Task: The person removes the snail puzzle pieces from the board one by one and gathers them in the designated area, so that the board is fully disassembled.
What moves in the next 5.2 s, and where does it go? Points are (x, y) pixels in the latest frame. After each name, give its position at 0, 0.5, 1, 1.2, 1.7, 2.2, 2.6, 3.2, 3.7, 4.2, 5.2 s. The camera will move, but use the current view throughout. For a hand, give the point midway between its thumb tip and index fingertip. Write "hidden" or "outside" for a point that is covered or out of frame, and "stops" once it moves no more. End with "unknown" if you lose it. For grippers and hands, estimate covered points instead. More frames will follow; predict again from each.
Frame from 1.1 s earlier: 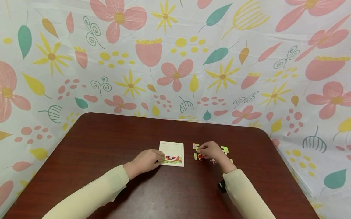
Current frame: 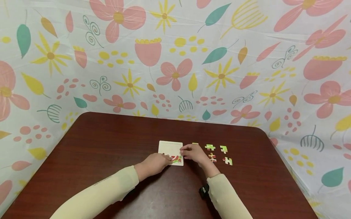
green and pink corner puzzle piece: (178, 159) (178, 159) (178, 159) (178, 159) (178, 159) (178, 159) (179, 159) (185, 161) (194, 164) (206, 168) (225, 173)
right hand: (186, 152) (183, 154) (183, 154) (184, 154) (184, 155) (184, 155) (184, 154) (190, 156) (200, 160) (212, 164) (231, 169)

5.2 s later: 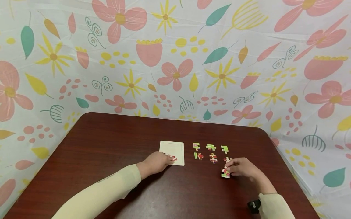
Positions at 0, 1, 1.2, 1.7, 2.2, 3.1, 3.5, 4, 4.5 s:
green and pink corner puzzle piece: (226, 173) (234, 176) stops
left hand: (178, 163) (177, 163) (177, 163) (178, 163) (178, 163) (176, 163) (171, 162) (169, 162) (167, 163)
right hand: (232, 169) (239, 172) (239, 171) (238, 171) (238, 171) (210, 155) (198, 151) (192, 153) (186, 154)

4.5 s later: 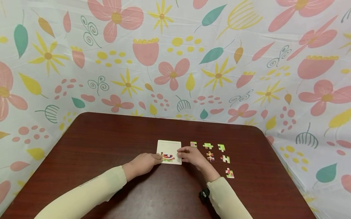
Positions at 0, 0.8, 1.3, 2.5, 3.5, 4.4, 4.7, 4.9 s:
red striped snail shell puzzle piece: (168, 158) (168, 158) (168, 157) (168, 158) (198, 165) (212, 171) (215, 172) (215, 172)
right hand: (183, 153) (180, 155) (178, 155) (177, 156) (206, 163) (220, 167) stops

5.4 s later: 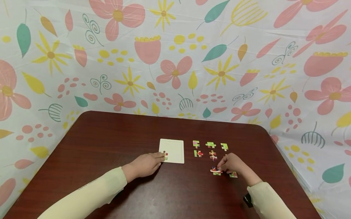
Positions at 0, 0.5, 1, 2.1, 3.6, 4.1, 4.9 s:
mostly green corner puzzle piece: (165, 156) (165, 156) (165, 156) (165, 156) (165, 156) (165, 156) (183, 157)
right hand: (224, 168) (224, 169) (214, 154) (175, 151) (172, 152) (172, 152) (191, 153)

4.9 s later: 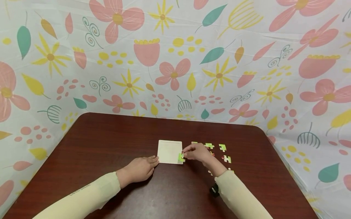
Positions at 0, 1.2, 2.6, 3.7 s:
mostly green corner puzzle piece: (182, 158) (200, 169) stops
right hand: (189, 154) (206, 165) stops

